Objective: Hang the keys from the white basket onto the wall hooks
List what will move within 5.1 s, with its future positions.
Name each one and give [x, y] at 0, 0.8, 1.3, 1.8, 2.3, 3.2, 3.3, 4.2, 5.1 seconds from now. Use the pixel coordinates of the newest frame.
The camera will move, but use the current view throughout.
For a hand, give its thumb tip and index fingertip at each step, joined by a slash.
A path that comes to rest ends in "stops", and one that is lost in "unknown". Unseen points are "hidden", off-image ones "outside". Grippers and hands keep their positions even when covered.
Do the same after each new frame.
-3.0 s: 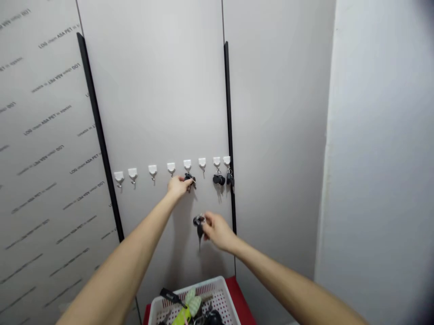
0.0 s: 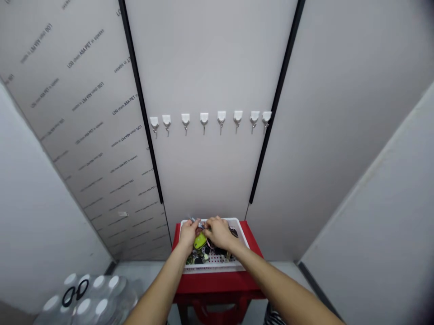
lanyard keychain with green charms: [200, 237] [204, 225] [188, 206] [204, 229] [195, 221] [158, 170] [155, 166] [160, 166] [160, 166]
black car fob with leather strap: [221, 234] [221, 234] [221, 234] [221, 234] [221, 234] [221, 234] [221, 234] [221, 234] [209, 232]
right hand: [206, 229]/[205, 230] [207, 214]/[205, 209] [205, 222]/[207, 226] [209, 216]/[213, 217] [197, 190]/[196, 186] [151, 136]/[157, 136] [149, 133]/[153, 133] [182, 187]/[181, 186] [214, 235]/[208, 232]

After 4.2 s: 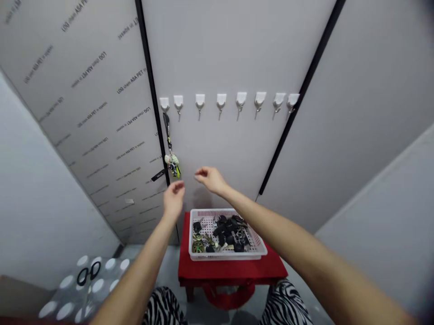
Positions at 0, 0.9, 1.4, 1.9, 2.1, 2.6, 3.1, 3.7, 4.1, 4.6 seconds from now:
black car fob with leather strap: [224, 225] [223, 223] [224, 204] [206, 193] [194, 173] [181, 141] [182, 143] [183, 145] [180, 141] [180, 141]
left hand: [183, 186]/[183, 181] [217, 218]/[218, 213] [224, 210]/[223, 205] [209, 189]/[208, 186] [197, 167]/[195, 164] [182, 129]/[182, 131] [182, 132]/[183, 132] [183, 142]/[182, 137] [199, 190]/[199, 184] [216, 237]/[218, 230]
right hand: [194, 176]/[193, 175] [227, 225]/[221, 221] [221, 194]/[225, 195] [201, 174]/[203, 175] [190, 152]/[191, 153] [174, 116]/[176, 120] [175, 113]/[177, 118] [178, 122]/[179, 127] [214, 187]/[211, 186] [241, 236]/[234, 232]

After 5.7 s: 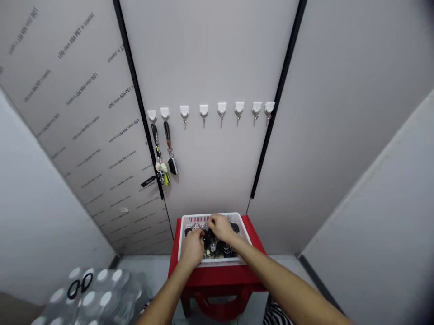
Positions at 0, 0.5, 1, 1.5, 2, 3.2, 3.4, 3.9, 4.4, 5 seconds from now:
black and brass keys on silver clip: [207, 236] [205, 227] [199, 213] [184, 150] [185, 138] [186, 143] stops
thick bunch of black keys on silver clip: hidden hidden hidden hidden hidden hidden hidden [219, 249] [225, 244] [216, 227]
left hand: [199, 239]/[204, 235] [202, 220]/[207, 225] [201, 202]/[203, 201] [183, 159]/[180, 148] [183, 148]/[183, 137] [205, 241]/[208, 235] [205, 239]/[208, 234] [206, 239]/[209, 242] [207, 240]/[210, 241] [214, 227]/[217, 221]
right hand: [210, 220]/[210, 226] [210, 218]/[210, 223] [200, 207]/[201, 209] [183, 142]/[184, 143] [184, 129]/[183, 131] [226, 244]/[219, 239] [219, 223]/[215, 224] [228, 251]/[223, 247] [224, 236]/[222, 236] [216, 216]/[216, 218]

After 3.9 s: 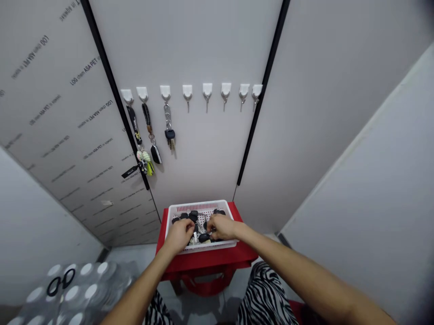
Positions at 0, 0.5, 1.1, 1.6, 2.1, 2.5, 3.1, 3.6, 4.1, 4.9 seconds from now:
thick bunch of black keys on silver clip: [205, 236] [211, 230] [202, 215] [191, 136] [191, 132] stops
small bunch of black-headed keys: hidden hidden hidden hidden [201, 219] [201, 219] [202, 219] [206, 216] [207, 223] [213, 156]
left hand: [192, 227]/[195, 229] [193, 228]/[197, 228] [200, 215]/[203, 209] [189, 136]/[186, 128] [189, 141]/[187, 132] [190, 214]/[195, 208] [189, 229]/[195, 225] [189, 230]/[193, 228] [193, 221]/[195, 223] [205, 162]/[207, 157]
right hand: [214, 236]/[209, 233] [210, 223]/[208, 223] [201, 204]/[202, 206] [187, 118]/[187, 122] unknown

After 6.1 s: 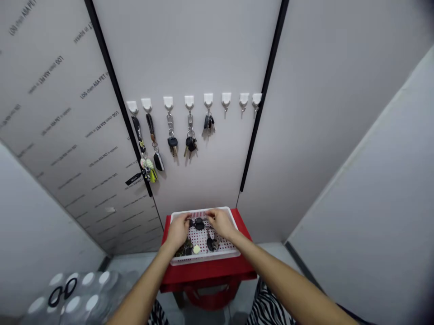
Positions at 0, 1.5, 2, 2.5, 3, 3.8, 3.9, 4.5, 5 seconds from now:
small bunch of black-headed keys: [198, 223] [214, 187] [226, 121] [224, 124] stops
keys with large round black heads: [223, 222] [223, 222] [223, 222] [223, 222] [223, 222] [223, 222] [221, 221] [218, 221] [228, 186]
bunch of black and silver keys: [212, 244] [212, 244] [212, 244] [212, 244] [213, 244] [209, 231] stops
left hand: [188, 220]/[192, 213] [208, 191]/[212, 187] [225, 129]/[225, 119] [218, 158]/[219, 149] [198, 236]/[202, 232] [179, 231]/[184, 231] [179, 228]/[183, 231] [181, 228]/[187, 229] [222, 190]/[224, 181]
right hand: [208, 216]/[203, 214] [217, 179]/[214, 184] [232, 110]/[230, 116] [232, 126]/[230, 124] [219, 245]/[210, 242] [217, 216]/[212, 217] [220, 214]/[215, 214] [219, 214]/[219, 217] [229, 175]/[228, 177]

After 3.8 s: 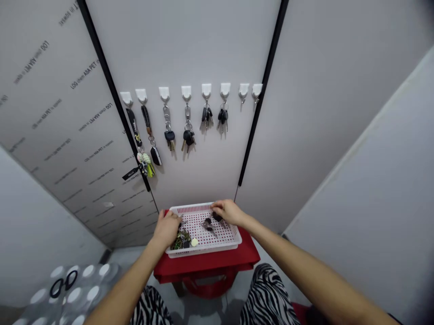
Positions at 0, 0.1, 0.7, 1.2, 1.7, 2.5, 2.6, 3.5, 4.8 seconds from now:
keys with large round black heads: [217, 216] [219, 215] [216, 215] [225, 180] [246, 110] [241, 117] stops
bunch of black and silver keys: [208, 225] [208, 225] [208, 225] [208, 225] [208, 225] [208, 225] [207, 225] [218, 201] [257, 114]
left hand: [177, 225]/[182, 224] [178, 222]/[182, 224] [179, 221]/[186, 222] [220, 184]/[223, 175] [241, 121]/[245, 108] [205, 205]/[209, 196] [199, 218]/[203, 209] [196, 203]/[199, 198] [242, 147]/[244, 133]
right hand: [215, 210]/[210, 211] [218, 208]/[213, 208] [217, 207]/[217, 211] [228, 169]/[227, 171] [250, 97]/[246, 97] [218, 202]/[210, 201] [212, 221]/[205, 219] [217, 196]/[215, 197] [268, 109]/[264, 106]

